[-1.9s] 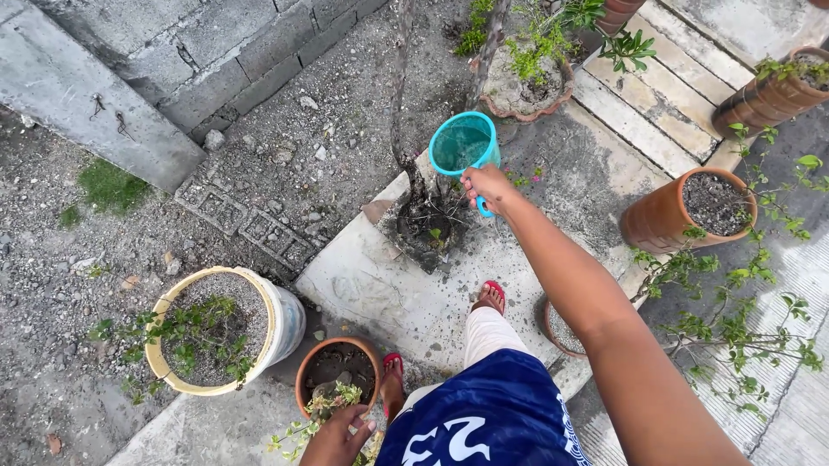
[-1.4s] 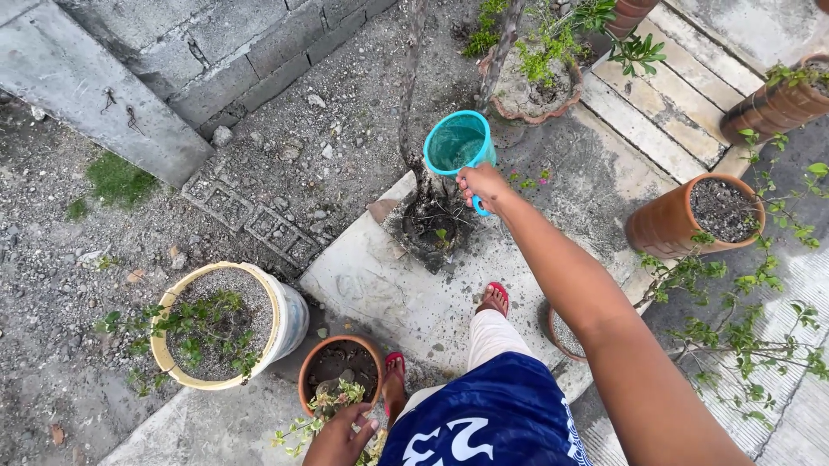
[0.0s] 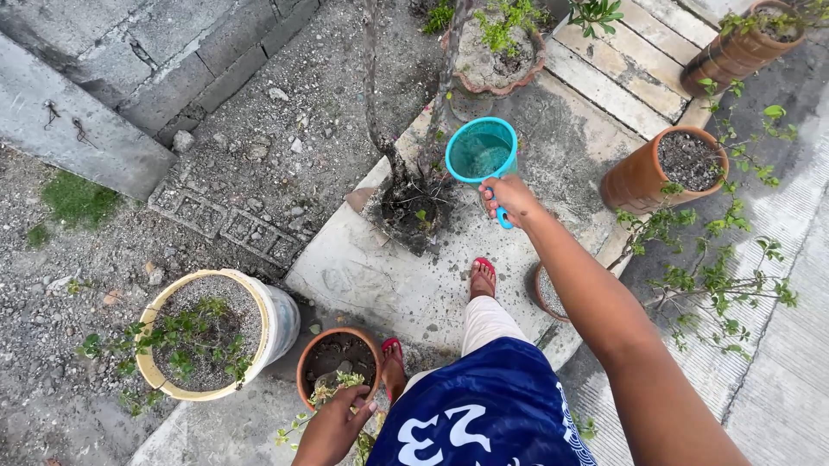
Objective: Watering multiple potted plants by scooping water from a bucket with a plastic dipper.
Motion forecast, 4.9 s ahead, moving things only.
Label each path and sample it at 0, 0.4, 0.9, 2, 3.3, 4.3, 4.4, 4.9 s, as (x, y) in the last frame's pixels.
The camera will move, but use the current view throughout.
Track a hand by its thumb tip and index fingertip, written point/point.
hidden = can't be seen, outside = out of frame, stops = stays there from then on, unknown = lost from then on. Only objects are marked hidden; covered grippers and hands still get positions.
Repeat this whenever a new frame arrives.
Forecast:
teal plastic dipper: (482, 151) (481, 175) (460, 172) (472, 181) (674, 155) (775, 92) (778, 91) (771, 82)
left hand: (374, 400)/(369, 387) (376, 407)/(371, 393) (369, 411)/(364, 394) (377, 399)/(372, 387) (586, 181)/(595, 192) (672, 124)/(670, 133) (677, 125)/(675, 137) (675, 117)/(678, 125)
right hand: (485, 182)/(482, 189) (485, 205)/(483, 213) (462, 200)/(462, 210) (475, 208)/(468, 212) (668, 193)/(661, 204) (773, 133)/(763, 145) (779, 132)/(765, 143) (773, 124)/(765, 139)

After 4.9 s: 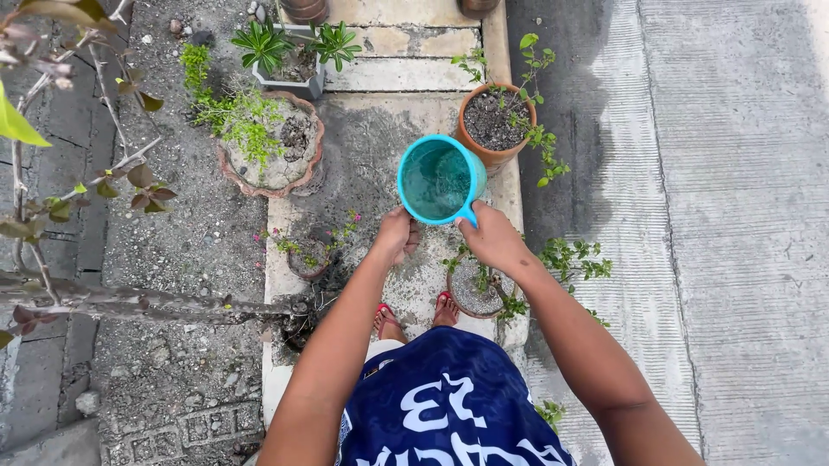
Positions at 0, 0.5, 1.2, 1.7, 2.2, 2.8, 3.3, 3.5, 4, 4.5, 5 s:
teal plastic dipper: (439, 180) (420, 190) (424, 190) (415, 193) (380, 199) (373, 213) (381, 189) (391, 177) (428, 89) outside (508, 10)
left hand: (411, 207)/(416, 217) (390, 212)/(398, 221) (400, 218)/(407, 217) (393, 213)/(400, 219) (373, 224)/(377, 226) (356, 257)/(363, 263) (323, 315)/(341, 320) (317, 325)/(335, 326) (316, 252)/(332, 253) (302, 217)/(318, 213) (290, 286)/(304, 279)
right hand: (462, 221)/(470, 226) (448, 224)/(454, 232) (455, 225)/(463, 232) (449, 227)/(456, 232) (423, 224)/(431, 235) (408, 244)/(412, 249) (410, 229)/(407, 230) (415, 219)/(427, 223) (445, 131)/(457, 135) (479, 33)/(491, 36) (511, 56)/(502, 63)

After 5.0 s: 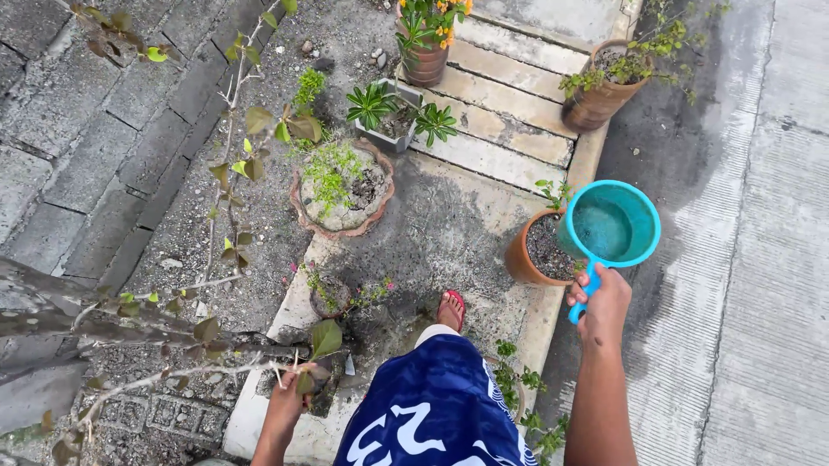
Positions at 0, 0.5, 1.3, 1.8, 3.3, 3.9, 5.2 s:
teal plastic dipper: (610, 225) (651, 299) (334, 275) (280, 285) (208, 293) (206, 280) outside
left hand: (300, 374)/(315, 370) (272, 412)/(286, 405) (245, 457)/(255, 440) outside outside outside outside
right hand: (598, 266)/(587, 269) (624, 339)/(628, 352) (370, 304)/(379, 310) (315, 302)/(328, 303) (245, 309)/(261, 295) (253, 296)/(270, 291) (282, 444)/(291, 427)

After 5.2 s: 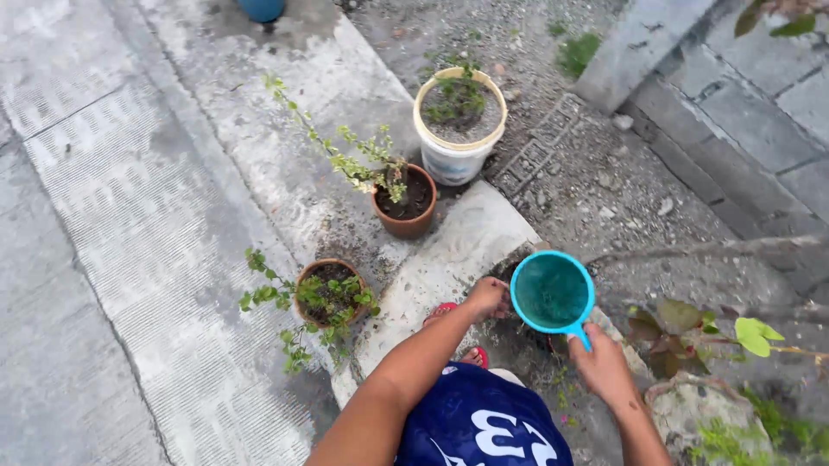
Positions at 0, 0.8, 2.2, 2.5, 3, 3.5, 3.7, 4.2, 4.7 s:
teal plastic dipper: (552, 293) (482, 281) (373, 72) (282, 10) outside outside outside outside outside
left hand: (504, 287)/(509, 289) (364, 330)/(366, 330) (277, 141)/(271, 136) (249, 82)/(253, 82) (183, 12)/(211, 28) outside outside outside outside
right hand: (572, 338)/(579, 350) (497, 301)/(502, 312) (392, 116)/(398, 118) (308, 43)/(314, 48) (196, 10)/(205, 17) outside outside outside outside

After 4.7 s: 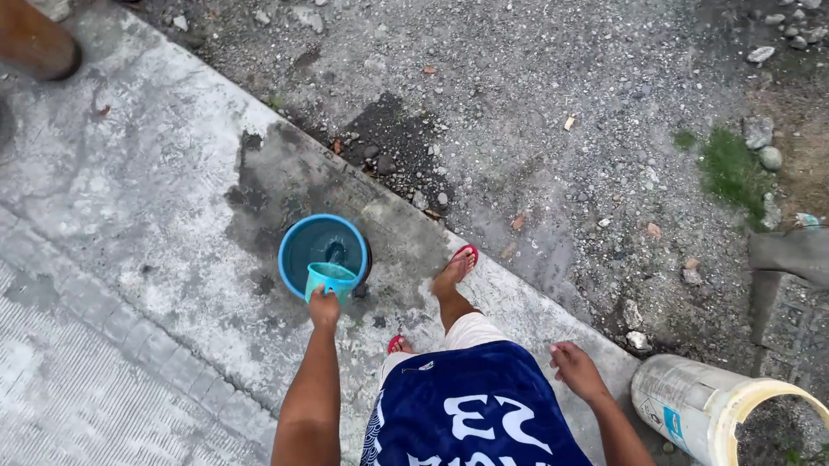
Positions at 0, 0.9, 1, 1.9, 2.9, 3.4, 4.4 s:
left hand: (331, 289)/(329, 285) outside outside outside outside outside outside
right hand: (554, 347)/(551, 356) outside outside outside outside outside outside

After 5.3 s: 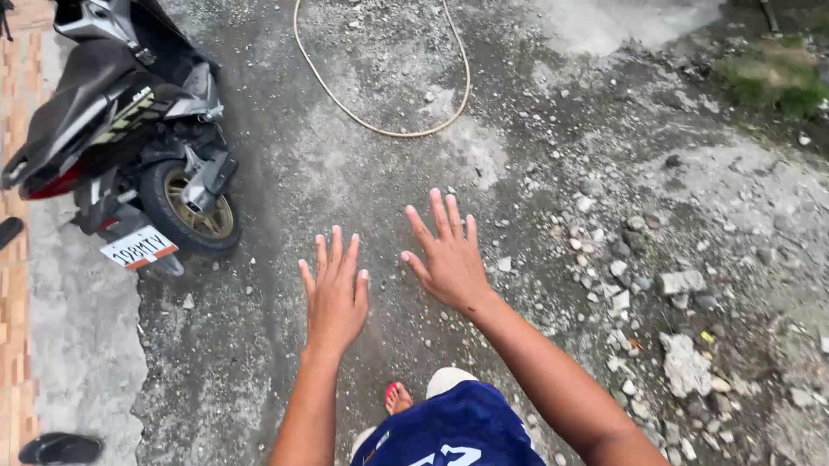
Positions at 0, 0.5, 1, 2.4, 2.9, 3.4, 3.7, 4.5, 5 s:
left hand: (363, 274)/(357, 238) (310, 53)/(299, 26) outside outside outside outside outside outside outside
right hand: (406, 254)/(410, 209) (340, 52)/(344, 24) outside outside outside outside outside outside outside

